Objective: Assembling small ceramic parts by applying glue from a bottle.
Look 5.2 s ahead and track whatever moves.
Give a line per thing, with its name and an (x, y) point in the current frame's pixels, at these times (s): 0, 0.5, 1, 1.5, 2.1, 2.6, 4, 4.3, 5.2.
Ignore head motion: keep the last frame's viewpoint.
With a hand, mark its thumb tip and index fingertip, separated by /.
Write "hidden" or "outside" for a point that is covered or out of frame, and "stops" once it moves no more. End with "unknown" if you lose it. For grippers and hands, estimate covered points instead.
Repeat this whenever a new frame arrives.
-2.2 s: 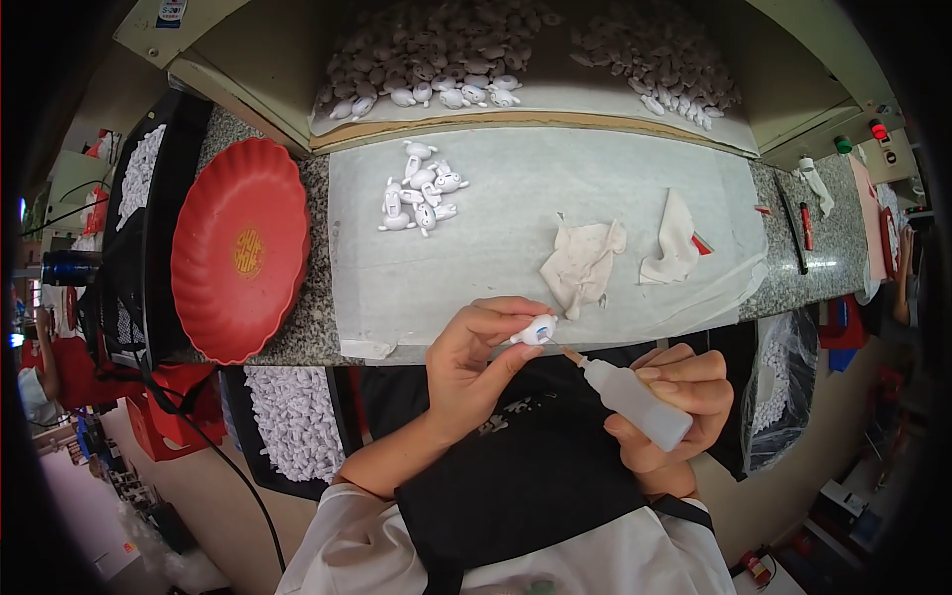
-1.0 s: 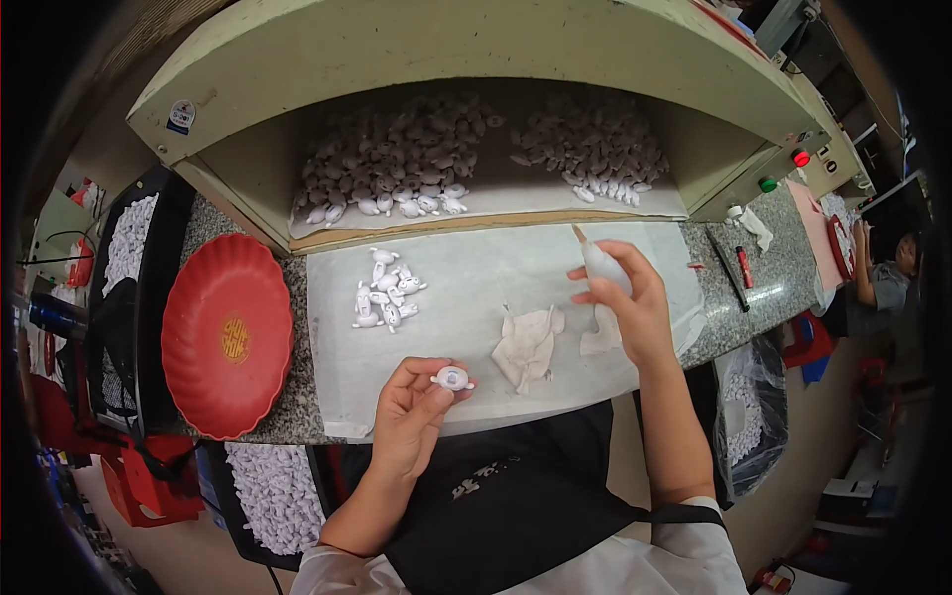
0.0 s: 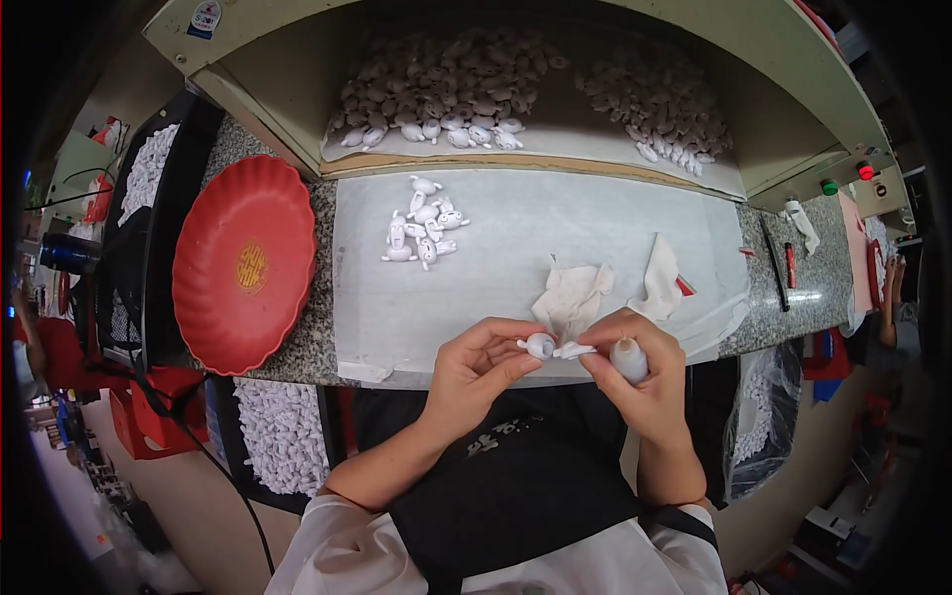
translucent glue bottle: (629, 360) (618, 378) (613, 379) (628, 356) (627, 374) (627, 354) (669, 359) (662, 359) (652, 432)
white ceramic figurine body: (540, 345) (547, 370) (549, 373) (556, 355) (555, 365) (561, 359) hidden (461, 238) (461, 238)
white ceramic rabbit head piece: (571, 351) (570, 370) (569, 375) (576, 354) (577, 365) (578, 351) (481, 243) stops
white ceramic figurine body: hidden hidden hidden hidden hidden hidden hidden (565, 76) (542, 367)
left hand: (532, 360)/(535, 330) (536, 382)/(543, 354) (542, 386)/(553, 360) (548, 357)/(561, 334) (548, 379)/(555, 346) (550, 359)/(564, 327) (566, 49)/(564, 38) (557, 81)/(557, 63) (525, 373)/(549, 346)
right hand: (589, 357)/(590, 339) (576, 381)/(584, 364) (571, 385)/(582, 373) (581, 363)/(592, 347) (580, 372)/(592, 357) (578, 362)/(588, 346) (636, 362)/(646, 326) (651, 374)/(667, 331) (607, 464)/(678, 413)

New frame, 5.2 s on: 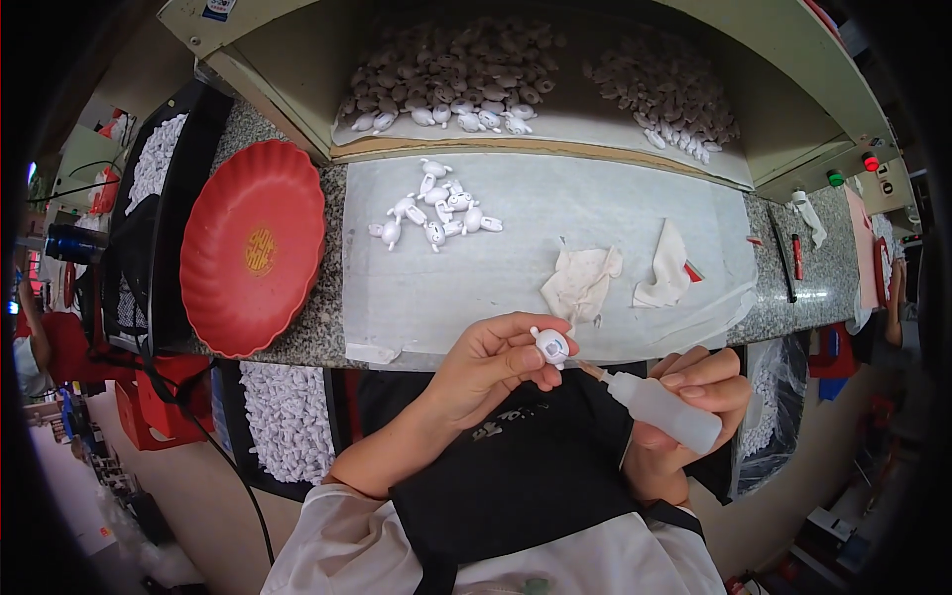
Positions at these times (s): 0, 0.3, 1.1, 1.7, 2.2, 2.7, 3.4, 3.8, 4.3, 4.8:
translucent glue bottle: (663, 411) (649, 414) (629, 421) (612, 425) (658, 378) (679, 142) (634, 349) (629, 356) (627, 367) (627, 370)
white ceramic figurine body: (552, 347) (551, 347) (547, 349) (537, 346) (527, 336) (489, 304) (545, 328) (554, 349) (556, 362) (556, 361)
white ceramic rabbit head piece: hidden hidden hidden hidden hidden (650, 138) (575, 334) (577, 351) (577, 362) (576, 362)
right hand: (617, 443)/(689, 392) (598, 444)/(670, 400) (581, 452)/(648, 417) (566, 450)/(622, 420) (627, 395)/(674, 362) (665, 147)/(680, 137) (586, 348)/(589, 330) (582, 361)/(591, 339) (577, 372)/(591, 356) (576, 373)/(590, 359)

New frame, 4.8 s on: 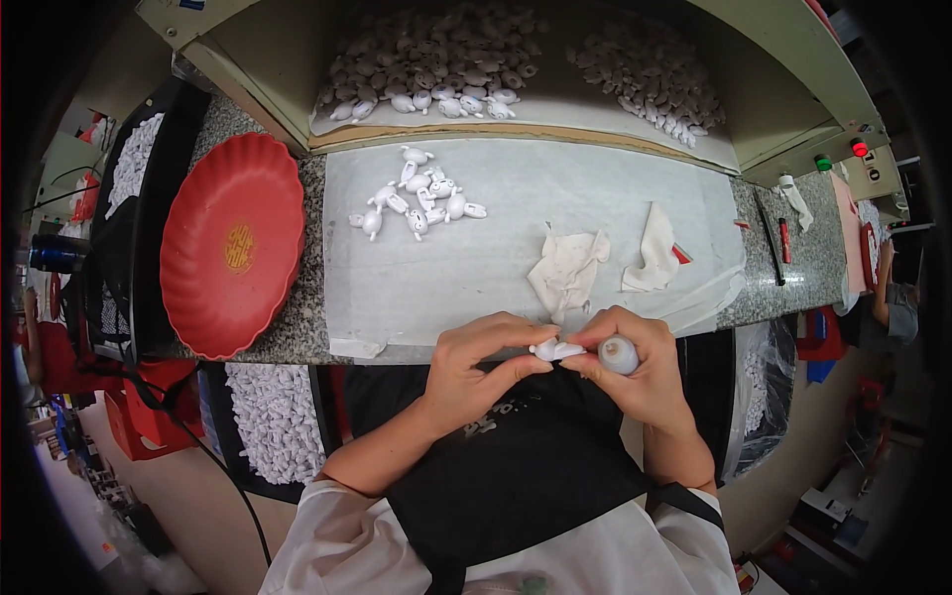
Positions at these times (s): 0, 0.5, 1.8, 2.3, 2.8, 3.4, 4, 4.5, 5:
translucent glue bottle: (619, 356) (618, 339) (584, 351) (622, 375) (705, 398) (702, 357) (638, 309) (626, 339) (613, 320)
white ceramic figurine body: (546, 350) (548, 343) (581, 361) (606, 416) (730, 428) (738, 356) (624, 284) (605, 330) (556, 292)
white ceramic rabbit head piece: (567, 350) (563, 336) (588, 359) (609, 400) (715, 411) (720, 352) (648, 294) (617, 334) (579, 300)
left hand: (542, 365)/(549, 336) (530, 339)/(552, 322) (526, 346)/(529, 315) (541, 383)/(546, 337) (610, 377)/(653, 318) (705, 347)/(859, 270) (547, 289)/(553, 258) (542, 325)/(555, 296) (536, 319)/(549, 283)
right hand: (567, 360)/(581, 345) (566, 341)/(573, 328) (555, 354)/(562, 342) (585, 386)/(583, 368) (683, 388)/(683, 376) (674, 345)/(677, 335) (604, 303)/(610, 280) (581, 333)/(592, 314) (563, 320)/(572, 301)

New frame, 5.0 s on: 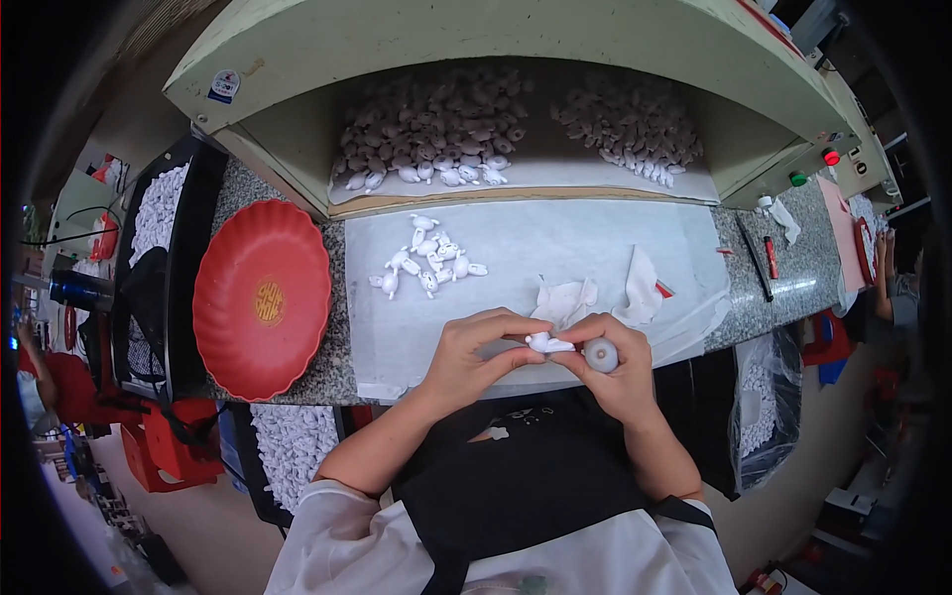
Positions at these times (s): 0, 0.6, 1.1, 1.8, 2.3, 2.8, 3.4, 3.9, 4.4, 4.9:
translucent glue bottle: (601, 356) (608, 327) (619, 342) (604, 334) (579, 328) (639, 337) (620, 321) (655, 313) (675, 328) (637, 368)
white ceramic figurine body: (540, 342) (547, 316) (566, 324) (544, 318) (457, 236) stops
white ceramic rabbit head piece: (561, 345) (567, 316) (585, 329) (564, 323) (472, 243) stops
white ceramic figurine body: hidden hidden hidden hidden hidden hidden (499, 268) (519, 316) (537, 319) (547, 330)
left hand: (535, 359)/(545, 328) (543, 342)/(550, 310) (557, 345)/(567, 315) (540, 335)/(547, 303) (482, 269)/(480, 249) (518, 125)/(512, 115) (506, 278)/(505, 260) (511, 305)/(515, 299) (522, 321)/(538, 295) (532, 333)/(550, 316)
right hand: (558, 358)/(564, 342) (564, 334)/(571, 318) (576, 343)/(583, 329) (562, 337)/(569, 323) (548, 332)/(548, 310) (606, 333)/(618, 303) (608, 335)/(622, 305) (647, 326)/(660, 296) (677, 336)/(681, 300) (605, 402)/(653, 351)

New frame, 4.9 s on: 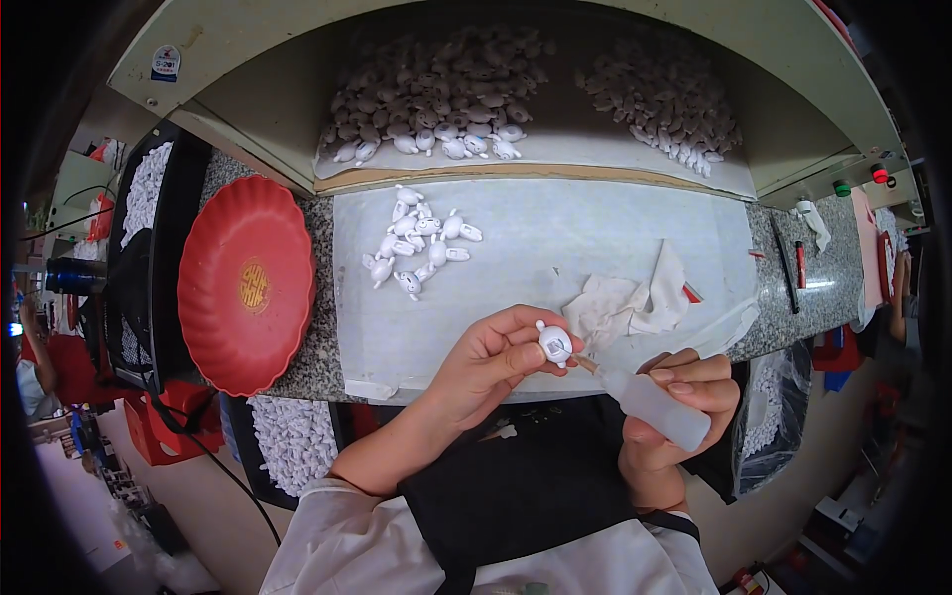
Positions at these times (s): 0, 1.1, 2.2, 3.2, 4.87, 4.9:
translucent glue bottle: (656, 408) (635, 425) (696, 304) (612, 161) (622, 354) (622, 354)
white ceramic figurine body: (555, 344) (552, 344) (505, 298) (504, 312) (546, 350) (547, 349)
left hand: (538, 347)/(560, 326) (548, 368)/(540, 336) (512, 323)/(493, 296) (502, 322)/(496, 301) (542, 366)/(549, 337) (542, 365)/(549, 337)
right hand: (614, 448)/(677, 387) (582, 447)/(650, 412) (675, 315)/(702, 281) (630, 172)/(623, 153) (568, 364)/(578, 346) (568, 364)/(578, 346)

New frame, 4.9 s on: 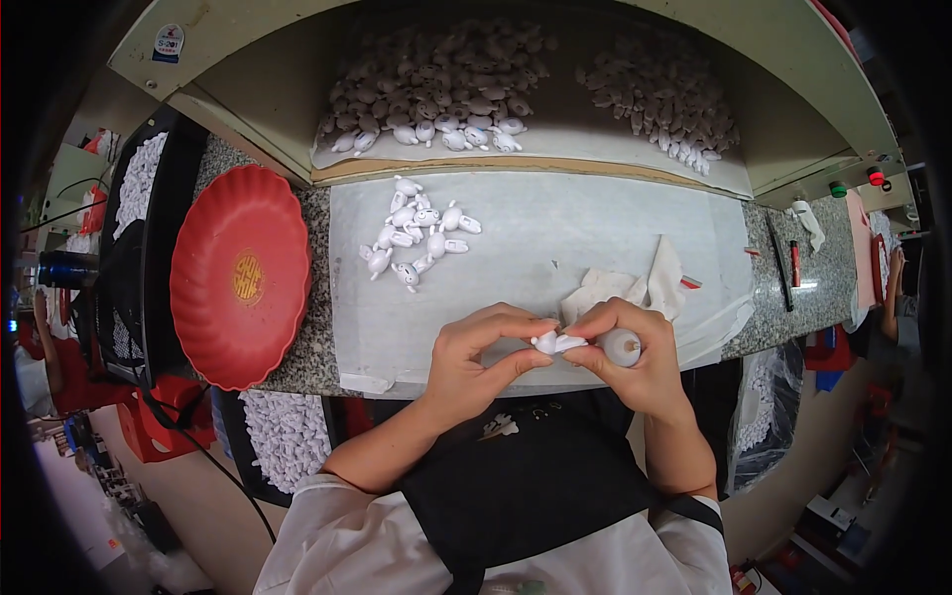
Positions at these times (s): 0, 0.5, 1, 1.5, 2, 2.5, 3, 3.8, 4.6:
translucent glue bottle: (622, 347) (619, 337) (633, 315) (618, 338) (613, 325) (607, 310) (613, 339) (635, 318) (630, 323)
white ceramic figurine body: (546, 342) (548, 334) (557, 328) (545, 332) (545, 322) (542, 327) (544, 333) (490, 257) (465, 236)
white ceramic rabbit head piece: (570, 342) (571, 333) (573, 316) (570, 333) (567, 322) (558, 312) (566, 334) (508, 248) (486, 232)
left hand: (541, 358)/(548, 329) (542, 349)/(549, 319) (543, 314)/(562, 293) (537, 348)/(547, 318) (537, 331)/(549, 292) (530, 313)/(546, 300) (536, 349)/(542, 314) (503, 282)/(498, 251) (546, 59)/(546, 45)
right hand: (567, 356)/(577, 339) (566, 347)/(579, 330) (584, 317)/(591, 308) (564, 350)/(577, 331) (559, 325)/(568, 308) (560, 316)/(564, 305) (563, 345)/(574, 328) (592, 317)/(592, 285) (599, 321)/(620, 285)

